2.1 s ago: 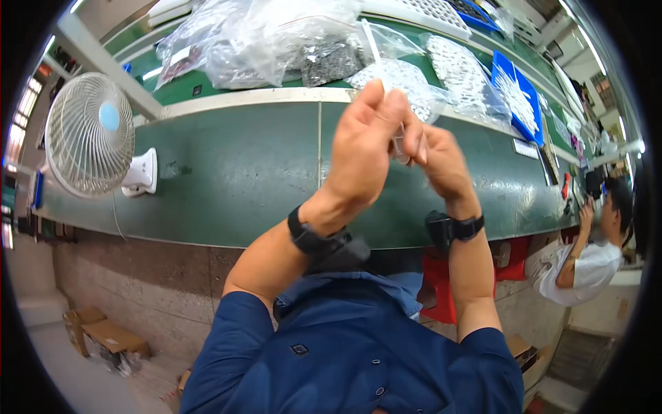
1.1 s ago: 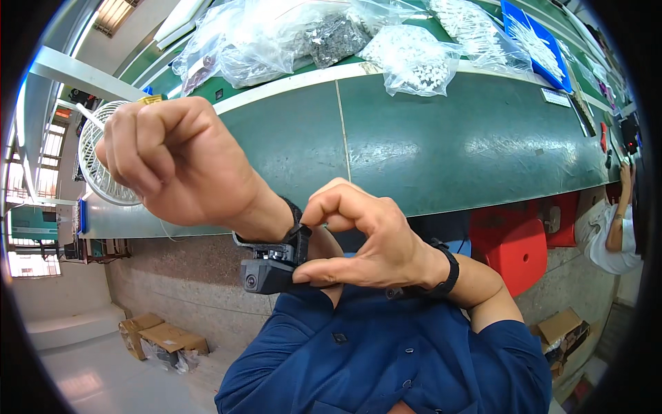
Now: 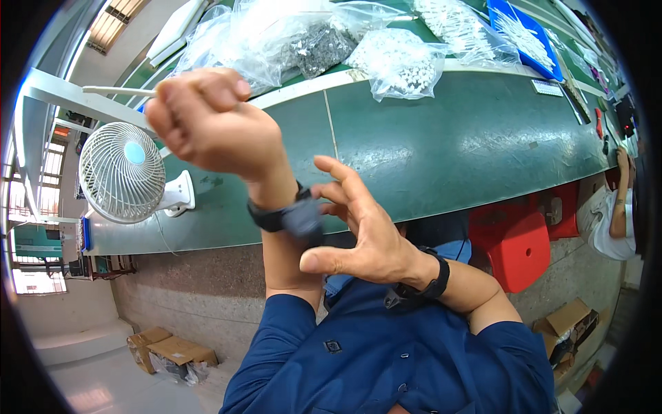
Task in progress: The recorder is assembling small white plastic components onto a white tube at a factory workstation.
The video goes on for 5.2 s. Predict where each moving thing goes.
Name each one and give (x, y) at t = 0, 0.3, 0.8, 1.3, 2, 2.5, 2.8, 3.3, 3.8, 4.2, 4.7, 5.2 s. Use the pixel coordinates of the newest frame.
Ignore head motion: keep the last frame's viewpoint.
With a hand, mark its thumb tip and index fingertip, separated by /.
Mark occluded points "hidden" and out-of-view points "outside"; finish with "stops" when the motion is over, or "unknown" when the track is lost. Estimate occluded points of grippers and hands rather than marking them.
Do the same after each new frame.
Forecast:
white plastic tube: (126, 91) (236, 41) (341, 42) (294, 38) (372, 126) (497, 189) (484, 183) (479, 174) (485, 172) (491, 170) (498, 168) (472, 157)
left hand: (159, 95)/(213, 111) (262, 43)/(279, 59) (347, 59)/(345, 70) (320, 45)/(329, 62) (410, 150)/(408, 154) (500, 243)/(502, 210) (493, 240)/(496, 204) (481, 210)/(474, 188) (465, 204)/(464, 181) (463, 223)/(470, 190) (488, 218)/(492, 200) (458, 169)/(452, 169)
right hand: (304, 246)/(315, 187) (317, 207)/(320, 165) (332, 180)/(320, 176) (328, 192)/(321, 181) (467, 25)/(444, 11) unknown

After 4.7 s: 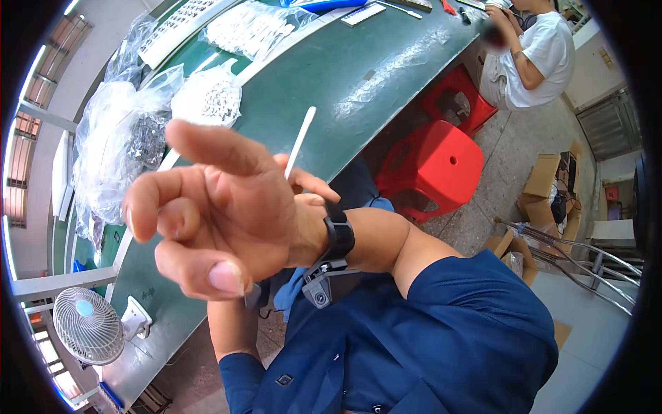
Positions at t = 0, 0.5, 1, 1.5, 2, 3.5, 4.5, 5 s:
white plastic tube: (298, 145) (283, 148) (273, 151) (126, 166) (112, 156) (188, 163) (187, 131) (186, 138)
left hand: (319, 194)/(315, 175) (287, 165)/(286, 167) (285, 162)/(281, 157) (130, 146)/(139, 154) (101, 144)/(108, 155) (175, 129)/(177, 144) (195, 127)/(206, 122) (196, 133)/(210, 131)
right hand: (183, 119)/(135, 219) (159, 81)/(150, 133) (215, 40)/(208, 57) (200, 129)/(190, 134) (206, 229)/(192, 226) (236, 245)/(218, 242) (231, 112)/(234, 112) (237, 114)/(242, 111)

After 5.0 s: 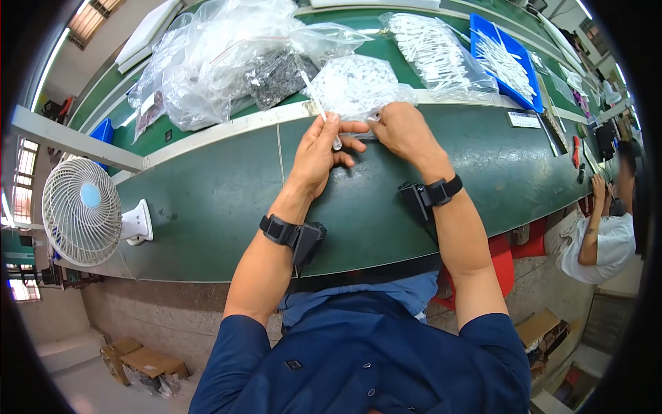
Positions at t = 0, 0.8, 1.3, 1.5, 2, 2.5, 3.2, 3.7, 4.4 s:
white plastic tube: (321, 110) (299, 113) (292, 114) (294, 114) (324, 109) (285, 108) (271, 113) (275, 114) (278, 124)
left hand: (335, 114)/(348, 122) (305, 112)/(324, 132) (308, 107)/(327, 117) (312, 106)/(331, 115) (338, 118)/(340, 127) (314, 107)/(325, 109) (281, 103)/(293, 105) (287, 104)/(299, 105) (300, 124)/(314, 123)
right hand: (378, 123)/(382, 123) (356, 122)/(345, 127) (349, 125)/(342, 130) (350, 124)/(343, 127) (349, 124)/(343, 126) (349, 131)/(343, 134) (341, 135)/(334, 136) (342, 135)/(336, 132) (351, 130)/(341, 125)

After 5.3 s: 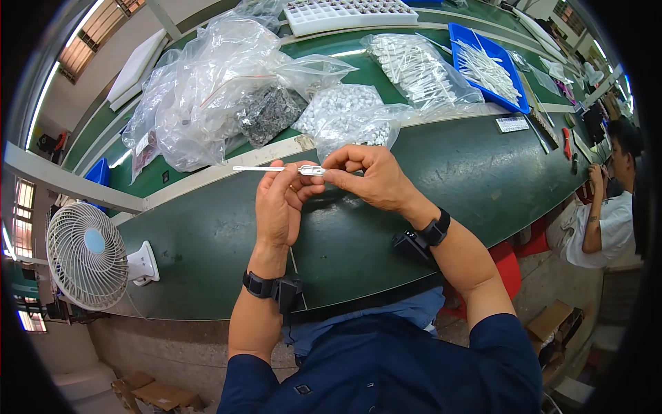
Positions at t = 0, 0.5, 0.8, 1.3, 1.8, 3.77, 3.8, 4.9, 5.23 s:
white plastic tube: (278, 169) (279, 168) (280, 171) (284, 173) (285, 173) (288, 174) (288, 174) (288, 170) (293, 170)
left hand: (291, 163)/(305, 162) (288, 163)/(305, 162) (297, 165)/(310, 165) (304, 167)/(318, 166) (305, 168)/(316, 166) (314, 169)/(313, 166) (314, 169)/(314, 166) (314, 167)/(310, 168) (317, 170)/(307, 167)

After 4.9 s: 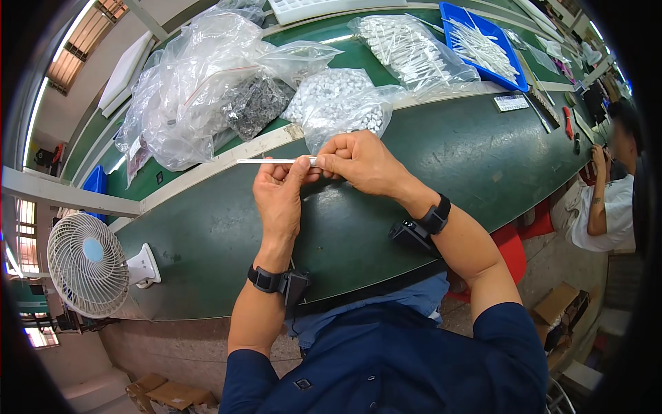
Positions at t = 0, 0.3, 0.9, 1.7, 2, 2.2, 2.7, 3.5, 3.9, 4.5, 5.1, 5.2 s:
left hand: (305, 157)/(301, 158) (309, 160)/(298, 157) (307, 158)/(294, 159) (305, 159)/(296, 152) (301, 158)/(293, 151) (303, 158)/(295, 152) (294, 156)/(293, 151) (298, 157)/(295, 153) (302, 159)/(294, 152) (299, 158)/(286, 150) unknown
right hand: (322, 160)/(324, 166) (321, 163)/(322, 170) (320, 164)/(321, 170) (322, 163)/(326, 164) (320, 162)/(318, 153) (320, 161)/(317, 154) (321, 165)/(318, 152) (322, 165)/(322, 156) (321, 165)/(319, 156) (320, 160)/(317, 147) stops

